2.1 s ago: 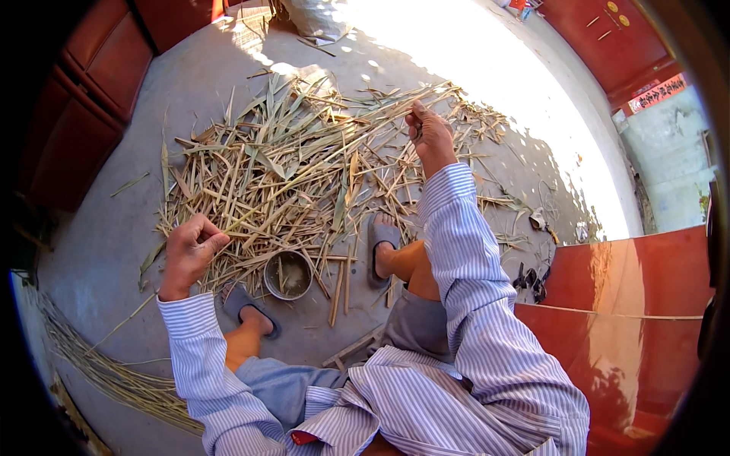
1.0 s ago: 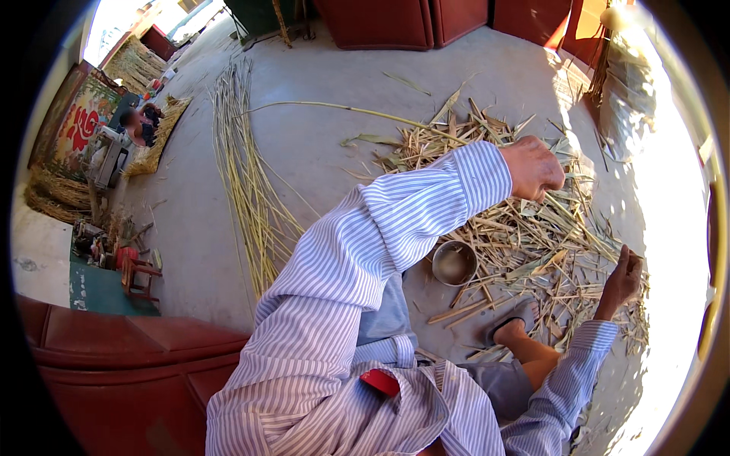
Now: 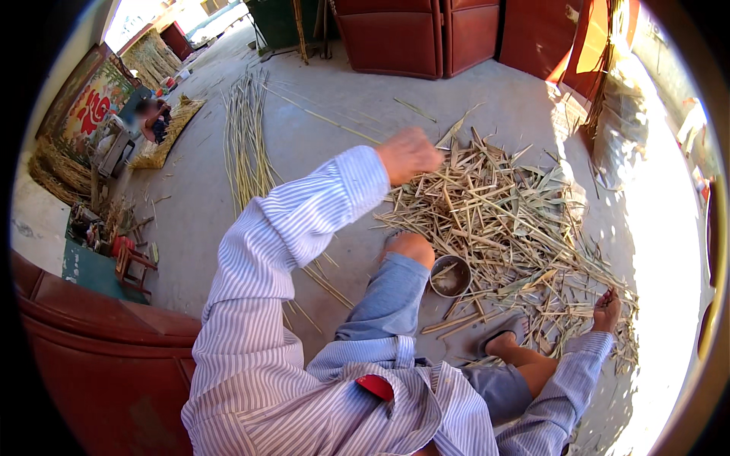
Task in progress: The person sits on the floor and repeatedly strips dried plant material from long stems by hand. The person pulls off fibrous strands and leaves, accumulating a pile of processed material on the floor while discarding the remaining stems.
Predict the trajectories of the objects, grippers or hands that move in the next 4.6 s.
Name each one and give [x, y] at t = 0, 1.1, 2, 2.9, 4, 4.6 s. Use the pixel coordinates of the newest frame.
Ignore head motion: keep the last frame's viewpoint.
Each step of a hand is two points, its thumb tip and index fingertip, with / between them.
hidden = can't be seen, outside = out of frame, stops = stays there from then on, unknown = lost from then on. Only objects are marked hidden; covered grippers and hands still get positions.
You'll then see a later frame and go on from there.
long reed stem with dry sheaths: hidden hidden [549, 287] [568, 228] [550, 219] [576, 230]
left hand: [415, 166]/[424, 166] [466, 266]/[470, 258] [457, 262]/[468, 250] [520, 209]/[520, 203] [530, 210]/[521, 203] [519, 212]/[511, 202]
right hand: [617, 289]/[613, 288] [521, 272]/[527, 264] [520, 273]/[517, 277] [547, 216]/[541, 218] [582, 232]/[575, 229] [597, 237]/[588, 239]

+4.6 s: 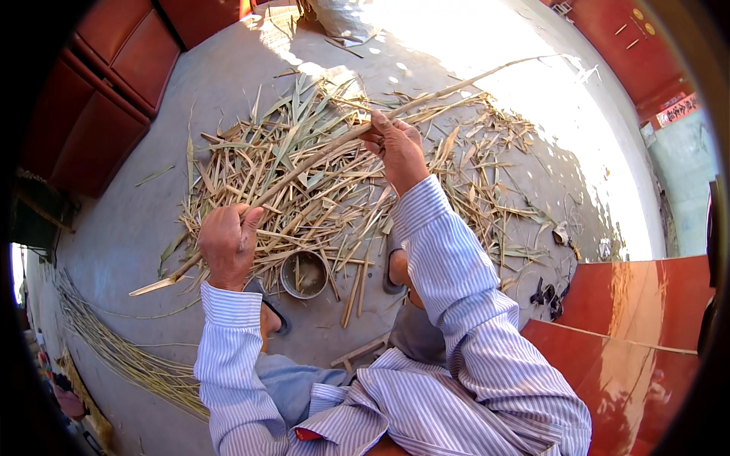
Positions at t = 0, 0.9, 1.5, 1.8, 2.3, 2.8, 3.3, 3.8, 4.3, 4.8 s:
long reed stem with dry sheaths: [340, 140] [331, 149] [298, 160] [318, 148] [278, 175] [271, 174] [284, 180] [289, 178] [261, 166] [280, 177]
left hand: [261, 209]/[245, 211] [202, 250]/[198, 261] [223, 208]/[205, 210] [220, 221]/[209, 232] [221, 224]/[208, 225] [232, 207]/[221, 215] [226, 225]/[218, 236] [230, 232]/[216, 235] [258, 177]/[245, 182] [265, 193]/[248, 201]
right hand: [374, 113]/[367, 124] [420, 94]/[411, 95] [385, 114]/[374, 124] [370, 110]/[358, 116] [388, 108]/[376, 112] [442, 109]/[430, 110] [384, 114]/[373, 118] [391, 107]/[383, 117] [338, 129]/[328, 135] [332, 127]/[327, 140]

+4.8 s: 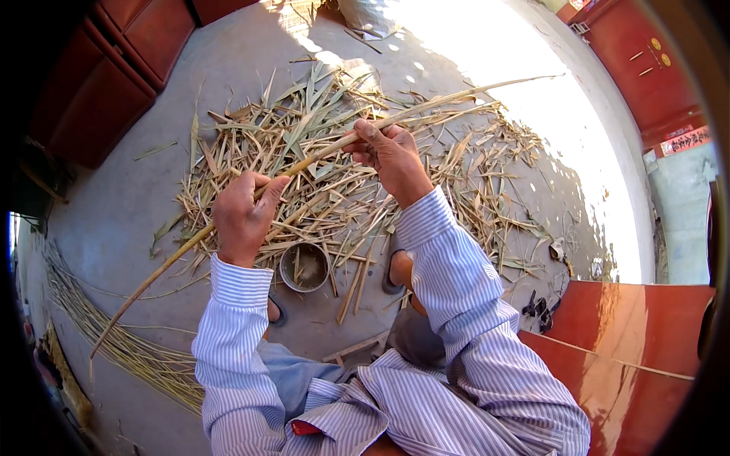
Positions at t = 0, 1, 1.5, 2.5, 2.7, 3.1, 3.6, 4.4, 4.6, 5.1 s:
long reed stem with dry sheaths: [302, 164] [312, 171] [300, 173] [297, 171] [312, 163] [325, 150] [311, 146] [244, 183] [237, 174] [330, 139]
left hand: [285, 180]/[265, 187] [244, 208]/[229, 223] [202, 233]/[192, 242] [236, 211]/[227, 209] [277, 187]/[267, 186] [289, 173]/[277, 177] [226, 201]/[215, 202] [250, 193]/[242, 187] [268, 171]/[257, 168] [283, 153]/[273, 153]
right hand: [364, 119]/[355, 132] [471, 112]/[454, 102] [466, 109]/[454, 113] [445, 100]/[438, 111] [421, 106]/[415, 120] [489, 121]/[478, 123] [487, 111]/[477, 112] [485, 112]/[475, 107] [458, 114]/[450, 112] [560, 162]/[553, 159]

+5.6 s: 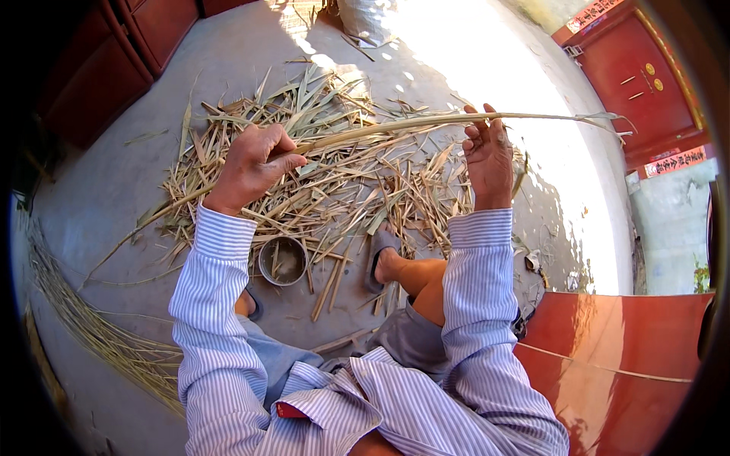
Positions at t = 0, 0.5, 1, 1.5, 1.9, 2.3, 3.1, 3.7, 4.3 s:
long reed stem with dry sheaths: [342, 136] [325, 129] [325, 139] [326, 150] [330, 146] [328, 139] [321, 135] [302, 154] [291, 150]
left hand: [302, 162]/[283, 152] [282, 141]/[267, 135] [285, 154]/[273, 147] [303, 161]/[297, 158] [215, 127]/[215, 130] [285, 155]/[275, 147] [284, 146]/[274, 141] [221, 101]/[212, 103] [286, 157]/[280, 152]
right hand: [498, 122]/[483, 108] [436, 150]/[433, 146] [482, 140]/[470, 127] [448, 129]/[438, 125] [433, 136]/[426, 129] [409, 128]/[401, 123] [421, 128]/[408, 126] [393, 138]/[383, 143] [392, 133]/[384, 135]

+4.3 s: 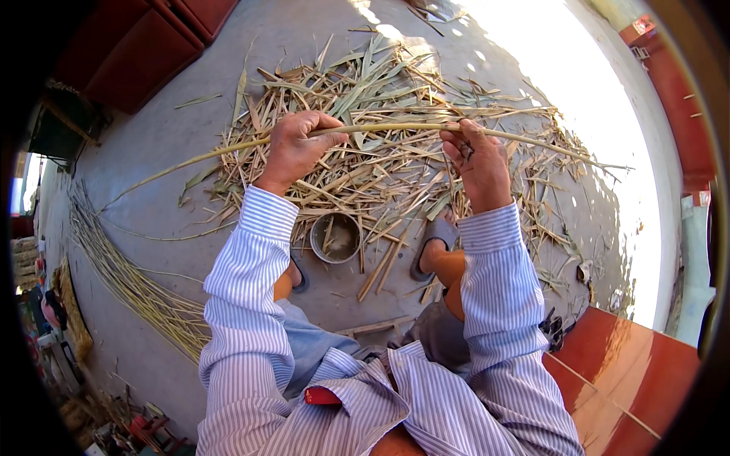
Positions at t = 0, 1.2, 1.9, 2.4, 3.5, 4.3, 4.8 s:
long reed stem with dry sheaths: [354, 129] [370, 136] [368, 134] [352, 134] [366, 130] [340, 130] [342, 130]
left hand: [347, 137]/[341, 130] [360, 155]/[347, 145] [349, 133]/[346, 133] [321, 125]/[305, 110] [322, 146]/[310, 145] [320, 141]/[312, 135] [306, 143]/[299, 140]
right hand: [469, 121]/[459, 122] [428, 112]/[416, 112] [448, 112]/[441, 110] [462, 106]/[454, 110] [455, 99]/[442, 115] [447, 98]/[434, 95] [461, 114]/[449, 117]

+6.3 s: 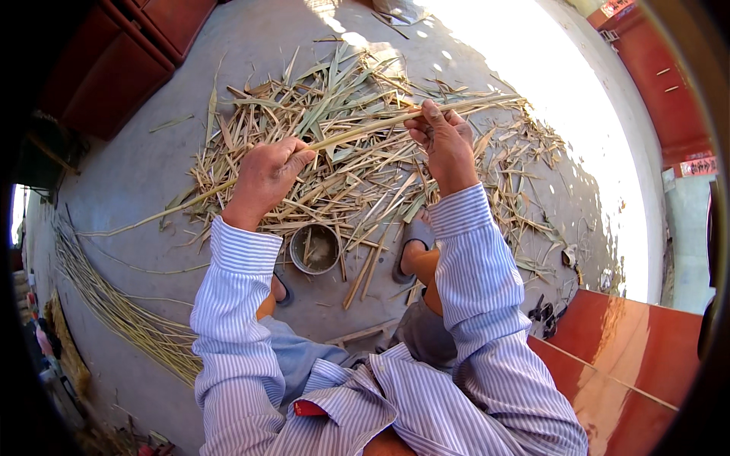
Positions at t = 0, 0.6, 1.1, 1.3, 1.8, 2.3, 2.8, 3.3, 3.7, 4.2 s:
long reed stem with dry sheaths: [314, 147] [325, 133] [327, 140] [329, 143] [320, 156] [306, 174] [300, 172] [298, 169] [294, 134] [263, 157]
left hand: [312, 156]/[299, 154] [318, 142]/[303, 130] [333, 148]/[325, 139] [332, 149]/[322, 146] [320, 162]/[309, 161] [295, 190]/[283, 187] [296, 183]/[286, 181] [296, 178]/[284, 175] [232, 159]/[221, 161] [218, 178]/[208, 181]
right hand: [429, 102]/[421, 107] [422, 104]/[411, 98] [421, 102]/[411, 98] [420, 99]/[411, 101] [462, 93]/[458, 104] [561, 143]/[550, 138] [449, 104]/[437, 101] [442, 101]/[435, 111] [429, 100]/[416, 98] [453, 108]/[435, 92]

